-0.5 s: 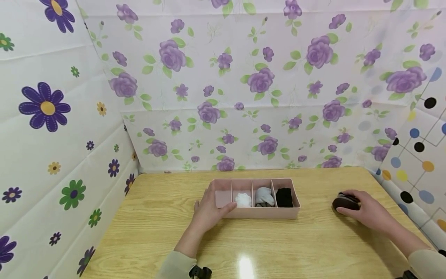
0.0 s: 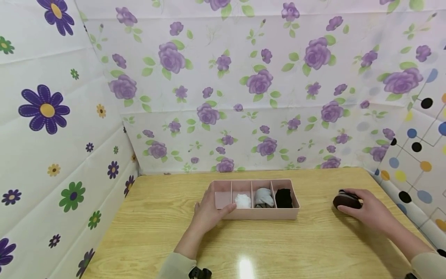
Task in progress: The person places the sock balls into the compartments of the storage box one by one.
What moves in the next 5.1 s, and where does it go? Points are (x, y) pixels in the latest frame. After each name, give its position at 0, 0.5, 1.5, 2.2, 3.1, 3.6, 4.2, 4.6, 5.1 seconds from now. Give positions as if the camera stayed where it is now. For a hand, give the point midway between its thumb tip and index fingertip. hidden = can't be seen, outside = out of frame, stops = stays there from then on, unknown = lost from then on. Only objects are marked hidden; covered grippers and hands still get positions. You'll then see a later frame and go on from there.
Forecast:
dark brown striped sock ball: (346, 201) (342, 197) (312, 185) (290, 188) (262, 184) (248, 184) (235, 189) (233, 188) (221, 196)
right hand: (333, 196) (330, 192) (304, 182) (282, 182) (254, 180) (240, 181) (229, 185) (226, 185) (225, 184)

